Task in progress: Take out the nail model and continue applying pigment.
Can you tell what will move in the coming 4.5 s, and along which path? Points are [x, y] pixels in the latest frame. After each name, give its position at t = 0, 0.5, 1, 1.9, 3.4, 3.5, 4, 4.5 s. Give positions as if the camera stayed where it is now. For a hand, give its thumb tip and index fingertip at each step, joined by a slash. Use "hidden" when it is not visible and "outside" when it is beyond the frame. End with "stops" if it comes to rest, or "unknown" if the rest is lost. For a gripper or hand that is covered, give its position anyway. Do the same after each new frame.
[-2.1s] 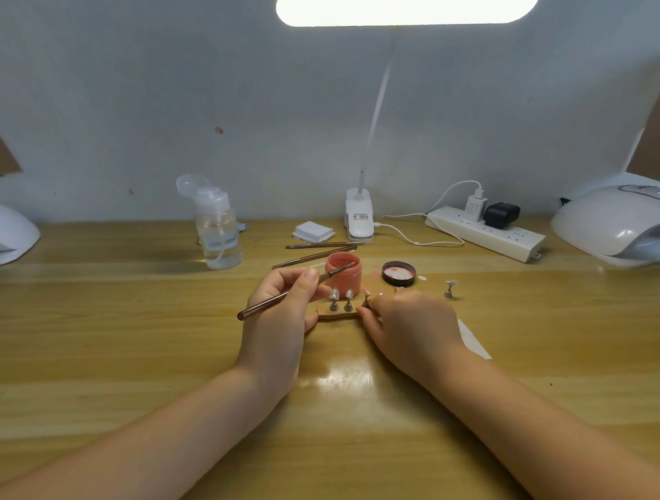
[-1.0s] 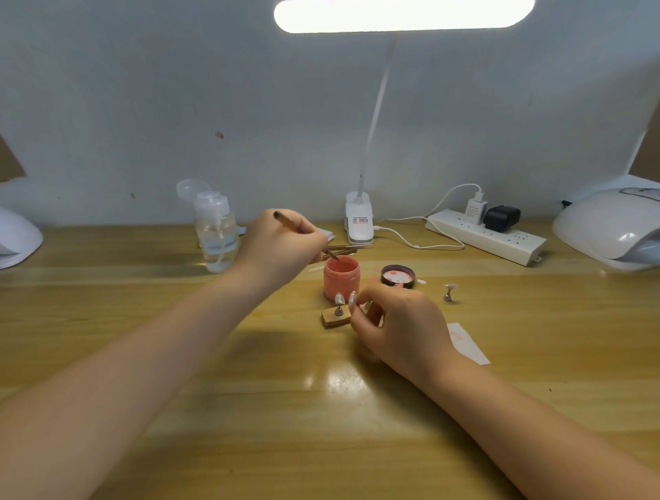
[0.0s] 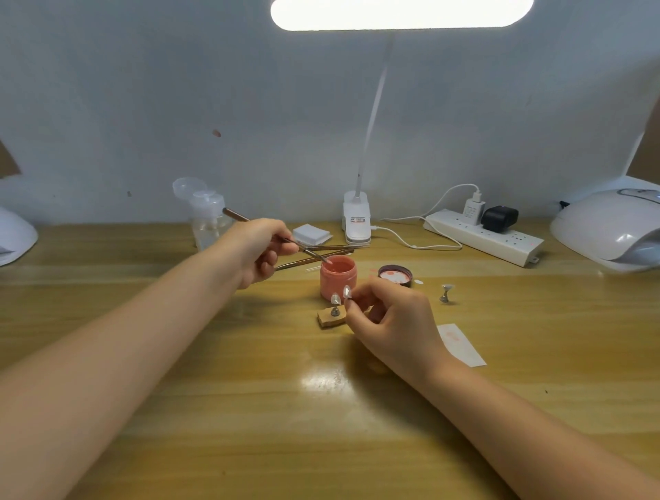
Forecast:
brown-handled nail brush: [278, 237] [262, 238] [293, 294] [292, 288] [285, 282] [280, 283] [292, 282] [295, 286]
nail model on small metal stand: [348, 298] [358, 273] [366, 252] stops
left hand: [287, 239]/[289, 242] [278, 225]/[295, 232] [319, 269]/[331, 263] [317, 260]/[330, 253] [309, 258]/[328, 263] [306, 261]/[324, 267] [319, 259]/[333, 257] [322, 263]/[337, 257]
right hand: [348, 303]/[346, 302] [358, 280]/[352, 273] [367, 261]/[365, 253] [363, 264]/[360, 255] [366, 261]/[362, 253] stops

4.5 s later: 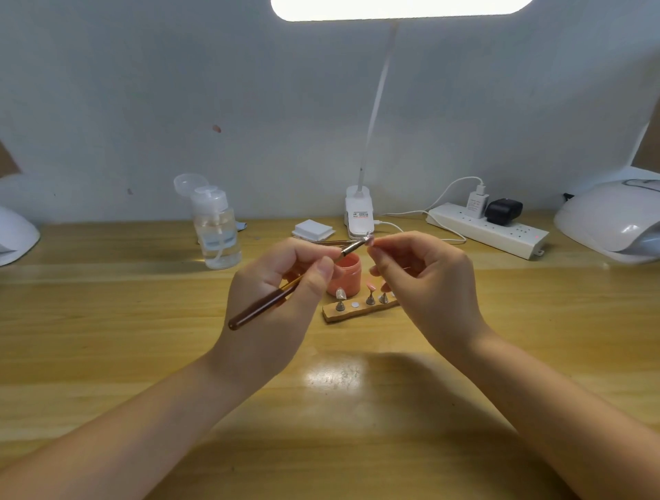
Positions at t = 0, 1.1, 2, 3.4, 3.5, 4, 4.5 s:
left hand: [329, 257]/[343, 251] [319, 251]/[336, 250] [324, 248]/[340, 251] [322, 254]/[338, 253] [327, 258]/[342, 255] [329, 253]/[344, 251] [331, 261]/[340, 267]

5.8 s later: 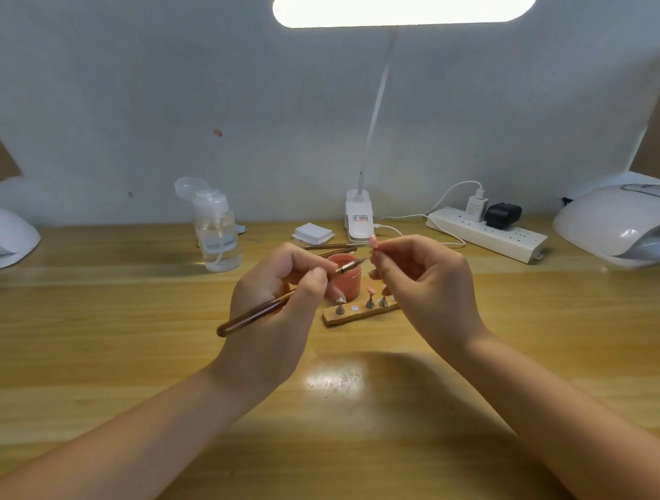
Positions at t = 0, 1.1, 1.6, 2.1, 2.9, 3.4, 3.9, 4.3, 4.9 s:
brown-handled nail brush: [294, 295] [300, 279] [289, 287] [301, 278] [299, 282] [294, 280] [296, 293] [296, 293] [299, 276]
left hand: [326, 268]/[339, 270] [324, 254]/[339, 256] [314, 262]/[332, 272] [325, 252]/[339, 258] [324, 253]/[339, 261] [315, 253]/[332, 260] [323, 267]/[340, 269] [325, 268]/[341, 272] [322, 253]/[339, 257]

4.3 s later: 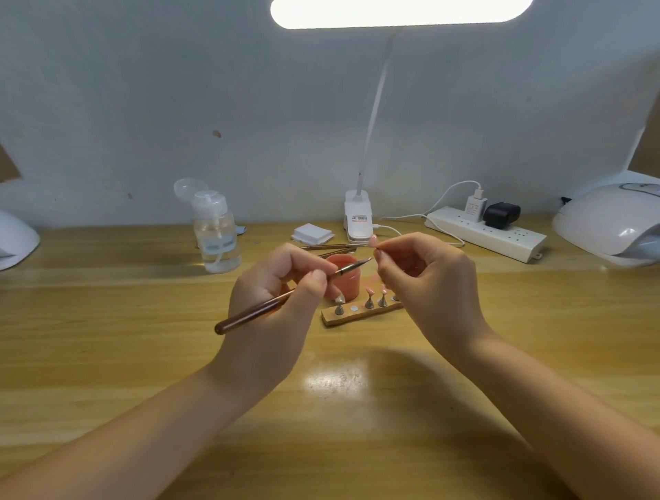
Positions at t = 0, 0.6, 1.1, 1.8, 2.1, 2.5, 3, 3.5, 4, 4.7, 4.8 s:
brown-handled nail brush: [295, 294] [298, 276] [285, 276] [313, 282] [307, 279] [305, 276] [284, 235] [337, 226] [288, 223] [294, 272] [300, 283]
nail model on small metal stand: [374, 246] [369, 248] [374, 245] [377, 243] [377, 244] [376, 246] [367, 276] [360, 287] [360, 286] [374, 251] [375, 246]
left hand: [323, 269]/[339, 272] [320, 253]/[337, 257] [310, 253]/[326, 261] [343, 269]/[357, 263] [326, 260]/[353, 254] [316, 257]/[344, 256] [315, 222]/[320, 238] [342, 227]/[336, 242] [294, 219]/[303, 231] [327, 253]/[332, 240] [332, 261]/[340, 248]
right hand: [377, 254]/[374, 246] [374, 258]/[370, 250] [375, 257]/[371, 246] [374, 255]/[372, 247] [373, 256]/[374, 248] [374, 257]/[373, 248] [366, 285]/[365, 280] [362, 293]/[361, 291] [361, 294]/[360, 291] [371, 261]/[368, 253] [372, 258]/[370, 249]

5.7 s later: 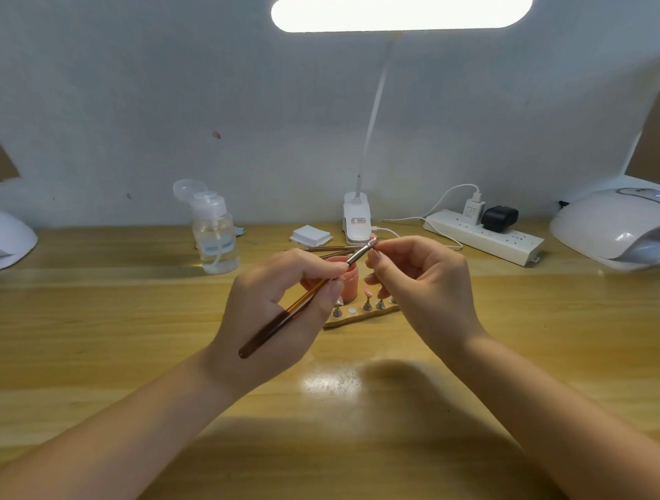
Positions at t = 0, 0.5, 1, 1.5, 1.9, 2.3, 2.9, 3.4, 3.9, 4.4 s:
brown-handled nail brush: [307, 297] [288, 292] [298, 281] [296, 285] [300, 287] [301, 287] [289, 292] [290, 290] [298, 292] [301, 241]
nail model on small metal stand: [374, 245] [373, 244] [372, 246] [369, 248] [368, 249] [368, 251] [370, 249] [371, 253] [370, 250] [370, 279]
left hand: [339, 277]/[345, 264] [318, 263]/[330, 263] [333, 260]/[336, 251] [332, 258]/[336, 252] [332, 262]/[341, 255] [336, 264]/[342, 258] [324, 264]/[335, 266] [325, 265]/[334, 270] [334, 269]/[343, 270] [317, 240]/[323, 255]
right hand: [371, 257]/[368, 248] [373, 255]/[372, 249] [373, 256]/[371, 249] [374, 259]/[370, 251] [374, 258]/[370, 251] [374, 260]/[370, 252] [373, 259]/[370, 251] [372, 261]/[368, 255] [372, 259]/[370, 254] [372, 288]/[372, 287]

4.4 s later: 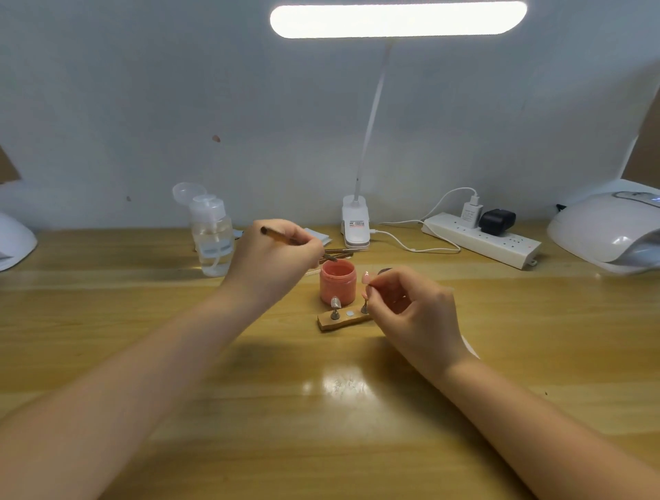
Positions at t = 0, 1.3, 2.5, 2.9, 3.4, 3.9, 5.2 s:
brown-handled nail brush: [299, 244] [261, 242] [301, 293] [292, 302] [307, 297] [300, 305] [285, 291]
nail model on small metal stand: [367, 281] [369, 275] [367, 257] [369, 255] [371, 252] [375, 250] [365, 283]
left hand: [315, 243]/[321, 258] [282, 232]/[293, 237] [330, 268]/[340, 258] [325, 274]/[341, 269] [342, 275]/[357, 265] [336, 280]/[351, 272] [306, 272]/[318, 274]
right hand: [370, 291]/[369, 290] [370, 284]/[366, 277] [367, 267]/[365, 258] [371, 264]/[370, 254] [375, 261]/[373, 252] [380, 258]/[377, 250] [363, 288]/[361, 287]

